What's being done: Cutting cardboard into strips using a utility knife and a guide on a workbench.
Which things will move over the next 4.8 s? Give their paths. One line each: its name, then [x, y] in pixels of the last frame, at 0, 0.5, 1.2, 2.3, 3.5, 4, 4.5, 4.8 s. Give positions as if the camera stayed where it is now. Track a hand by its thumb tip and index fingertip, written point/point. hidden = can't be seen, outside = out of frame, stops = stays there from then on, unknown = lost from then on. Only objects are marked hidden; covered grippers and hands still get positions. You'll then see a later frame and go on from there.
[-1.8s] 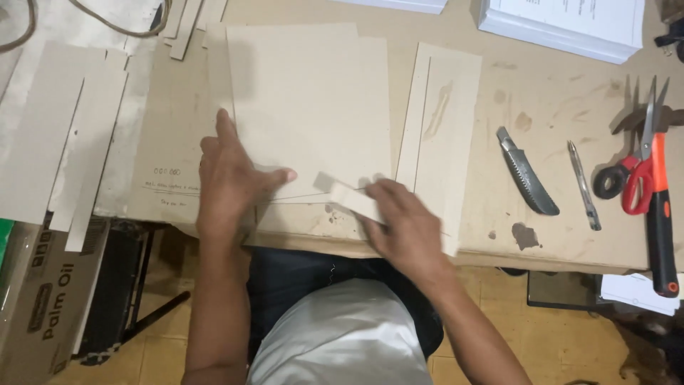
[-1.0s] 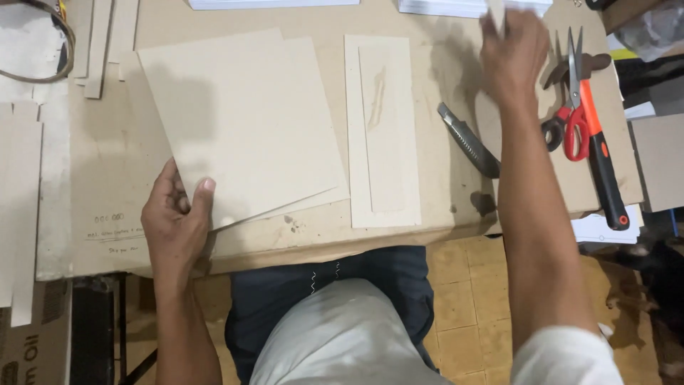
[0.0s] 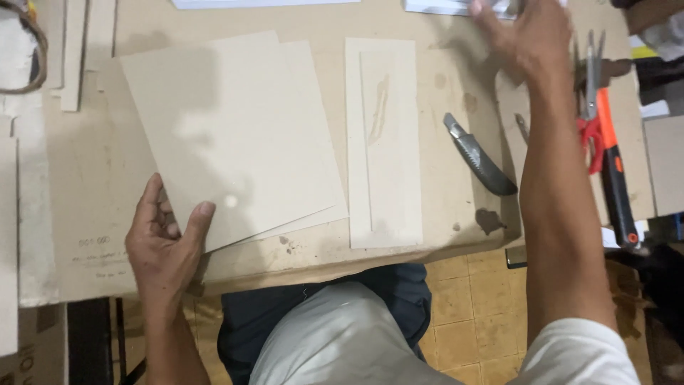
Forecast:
large cardboard sheet: [227, 137] [225, 146] [277, 136] [284, 142] [320, 134] [320, 137] stops
cardboard guide strip: [517, 108] [518, 151] [458, 204] stops
left hand: [206, 206]/[151, 179] [202, 208]/[160, 174] [244, 202]/[201, 162] [256, 212]/[199, 165] [284, 200]/[250, 152] [286, 204]/[247, 154] [285, 206]/[243, 160] [285, 206]/[242, 161]
right hand: [472, 3]/outside [495, 144]/[499, 124] [422, 211]/[416, 192] stops

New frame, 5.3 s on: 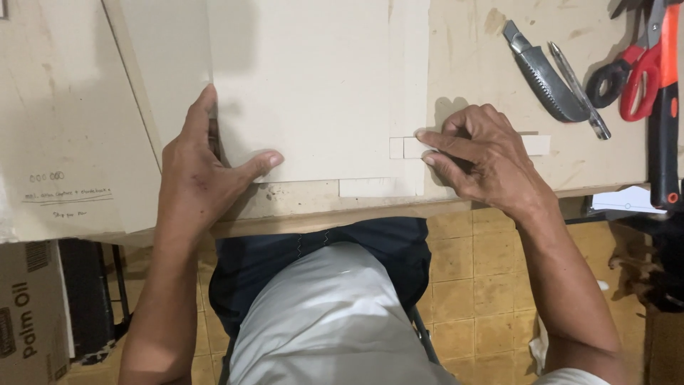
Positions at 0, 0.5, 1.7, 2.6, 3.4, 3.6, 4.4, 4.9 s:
left hand: [278, 158]/[207, 86] [273, 155]/[204, 88] [278, 155]/[205, 91] [280, 158]/[213, 84] [303, 162]/[223, 96] [306, 164]/[225, 102] [354, 159]/[341, 122] [393, 151]/[346, 80]

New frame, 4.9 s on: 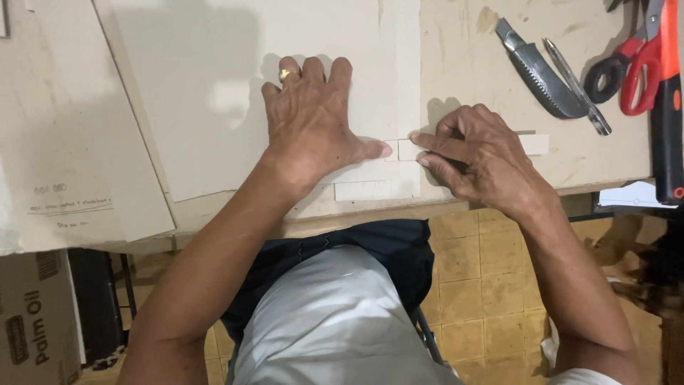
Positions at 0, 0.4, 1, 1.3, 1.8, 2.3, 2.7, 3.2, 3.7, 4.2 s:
cardboard guide strip: [467, 147] [468, 148] [510, 97] [496, 11] outside stops
left hand: [390, 153]/[341, 84] [389, 154]/[341, 84] [366, 154]/[348, 90] [372, 151]/[379, 41] [372, 141]/[378, 37] [379, 160]/[381, 4] [381, 170]/[385, 21] [381, 173]/[384, 33] [382, 170]/[382, 18] [382, 170]/[383, 18]
right hand: [422, 163]/[415, 138] [423, 164]/[417, 137] [467, 113]/[459, 82] [451, 28]/outside outside outside outside outside stops

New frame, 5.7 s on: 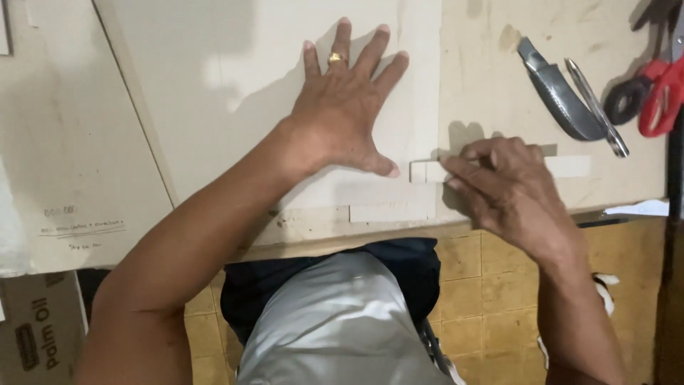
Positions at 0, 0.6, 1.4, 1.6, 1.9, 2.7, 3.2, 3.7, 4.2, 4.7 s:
cardboard guide strip: [500, 169] [486, 176] [483, 175] [482, 176] [482, 176] [481, 175] [481, 176] [520, 134] outside outside
left hand: [393, 180]/[405, 57] [399, 187]/[405, 56] [400, 188]/[402, 56] [400, 187]/[402, 57] [400, 187]/[402, 58] [399, 187]/[402, 58] [398, 187]/[401, 59] [396, 183]/[407, 55] [395, 173]/[389, 45] [394, 170]/[391, 51]
right hand: [453, 194]/[444, 161] [439, 196]/[429, 168] [440, 194]/[427, 170] [440, 193]/[428, 170] [441, 195]/[426, 169] [442, 194]/[428, 169] [442, 194]/[428, 171] [481, 153]/[474, 125] [440, 6]/outside outside

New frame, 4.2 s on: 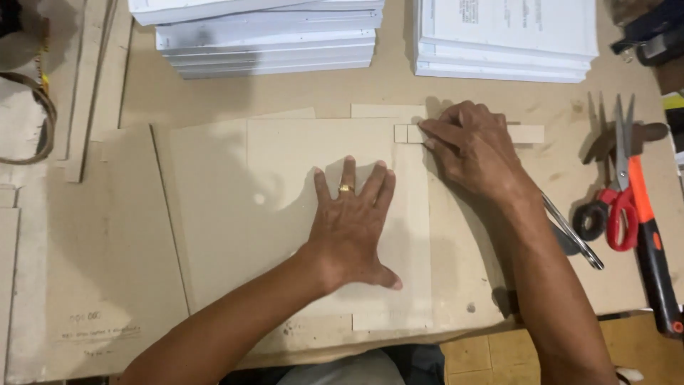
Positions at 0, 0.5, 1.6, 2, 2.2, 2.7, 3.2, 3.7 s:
large cardboard sheet: [321, 212] [323, 206] [321, 202] [311, 206] [306, 210] [321, 219] stops
cardboard guide strip: [469, 134] [464, 132] [465, 132] [499, 126] stops
gray utility knife: [563, 242] [563, 242] [563, 242] [563, 242] [563, 242] [523, 209] [508, 260] [488, 259]
left hand: [396, 288]/[388, 179] [396, 284]/[390, 180] [400, 285]/[398, 177] [397, 290]/[389, 173] [394, 289]/[388, 174] [379, 276]/[383, 180] [376, 273]/[379, 179] [384, 278]/[383, 170]
right hand: [428, 148]/[421, 129] [425, 144]/[417, 126] [425, 139]/[414, 119] [456, 150]/[466, 121] [482, 216]/[478, 204] [525, 236]/[538, 206] [503, 279]/[519, 253] [479, 276]/[502, 247]

